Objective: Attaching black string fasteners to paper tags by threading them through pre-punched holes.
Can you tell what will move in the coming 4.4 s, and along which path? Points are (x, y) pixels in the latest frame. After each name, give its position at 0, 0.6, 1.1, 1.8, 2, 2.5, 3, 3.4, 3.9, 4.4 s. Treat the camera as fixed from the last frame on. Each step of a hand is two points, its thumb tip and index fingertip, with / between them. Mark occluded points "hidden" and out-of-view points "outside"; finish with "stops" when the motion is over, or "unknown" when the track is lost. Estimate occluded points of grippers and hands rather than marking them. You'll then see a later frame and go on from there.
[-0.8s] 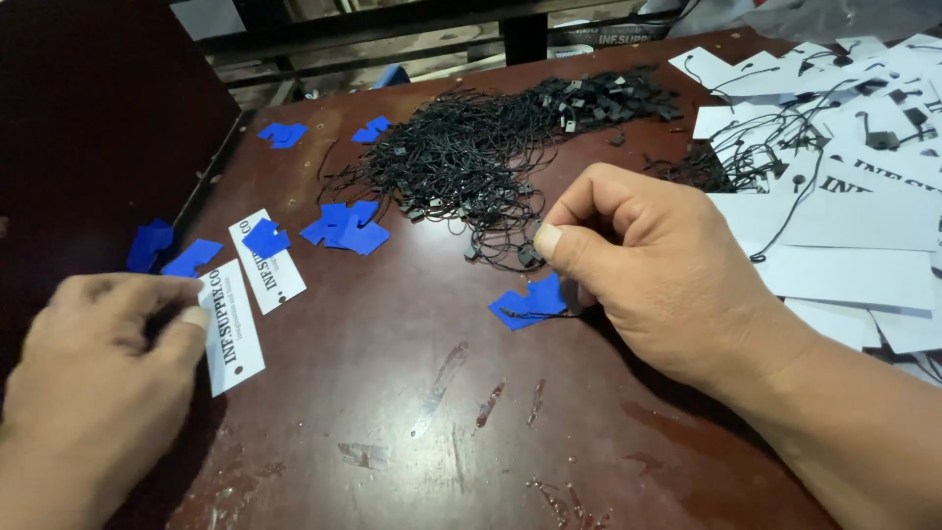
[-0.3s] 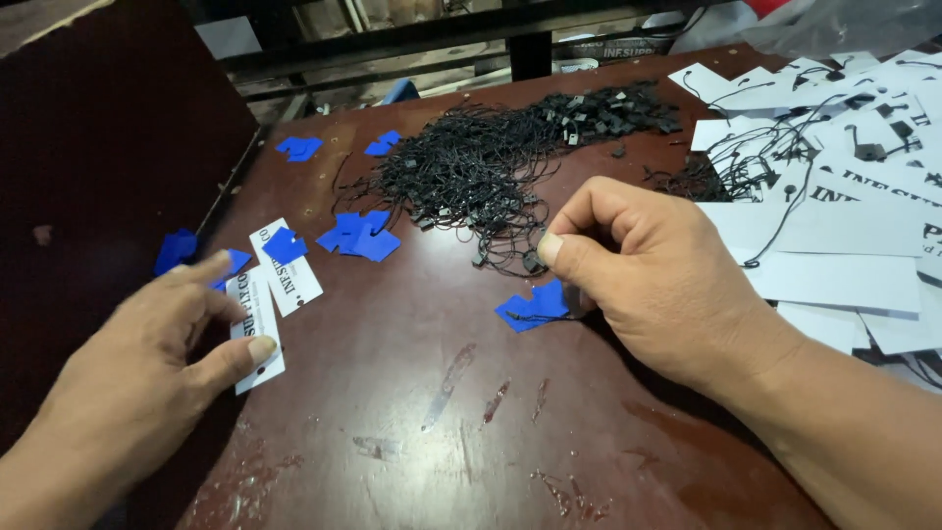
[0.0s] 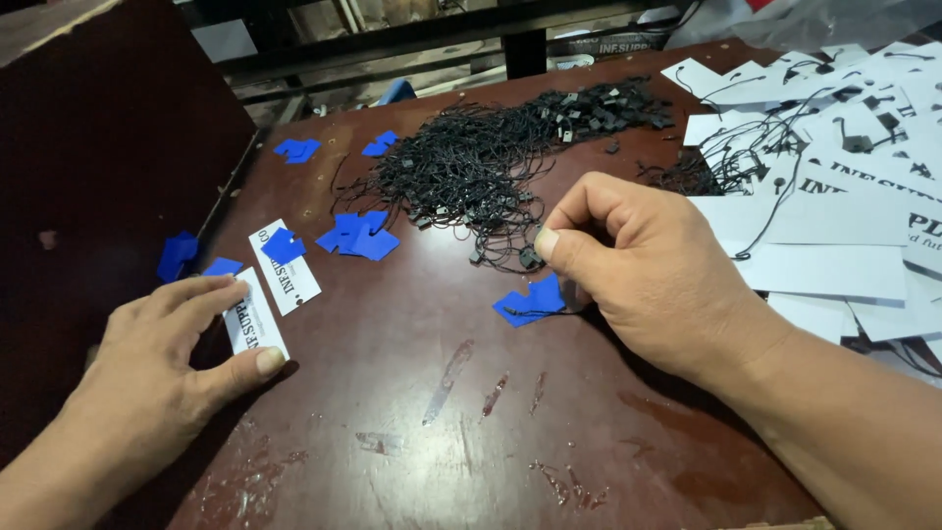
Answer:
white printed paper tag: (255, 319) (224, 302) (479, 191) (530, 243) (523, 245) (502, 185) (527, 229) (555, 241) (548, 249) (559, 246)
left hand: (275, 358)/(243, 288) (269, 315)/(233, 273) (458, 120)/(468, 173) (463, 211)/(553, 211) (509, 285)/(558, 227) (504, 147)/(511, 137) (511, 183)/(538, 202) (546, 193)/(571, 177) (541, 150)/(537, 172) (524, 139)/(530, 179)
right hand: (547, 239)/(556, 261) (548, 238)/(558, 263) (521, 189)/(534, 210) (570, 220)/(561, 232) (575, 219)/(568, 229) (574, 216)/(572, 238) (551, 155)/(543, 178) (564, 151)/(559, 179) (551, 163)/(561, 186) (561, 208)/(548, 199)

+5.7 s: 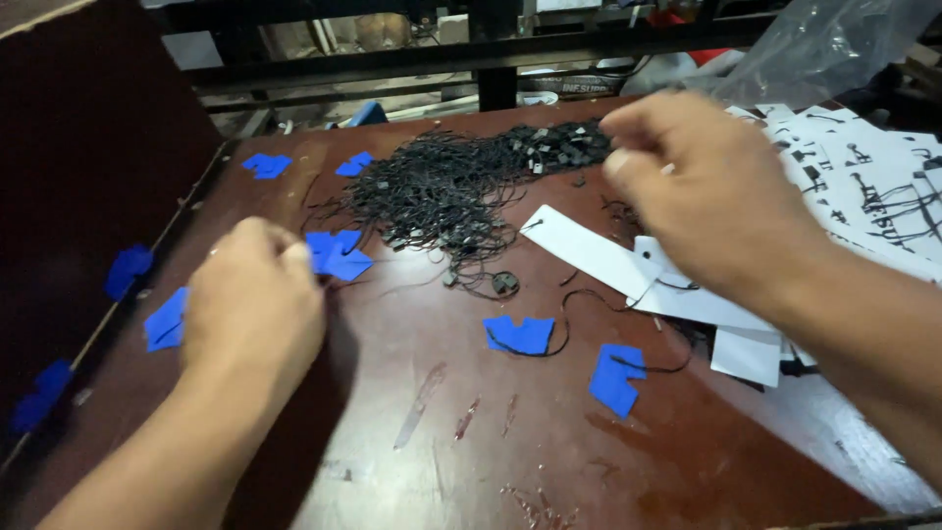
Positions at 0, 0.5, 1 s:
left hand: (290, 248)/(298, 262) (315, 283)/(253, 224) (377, 305)/(336, 218)

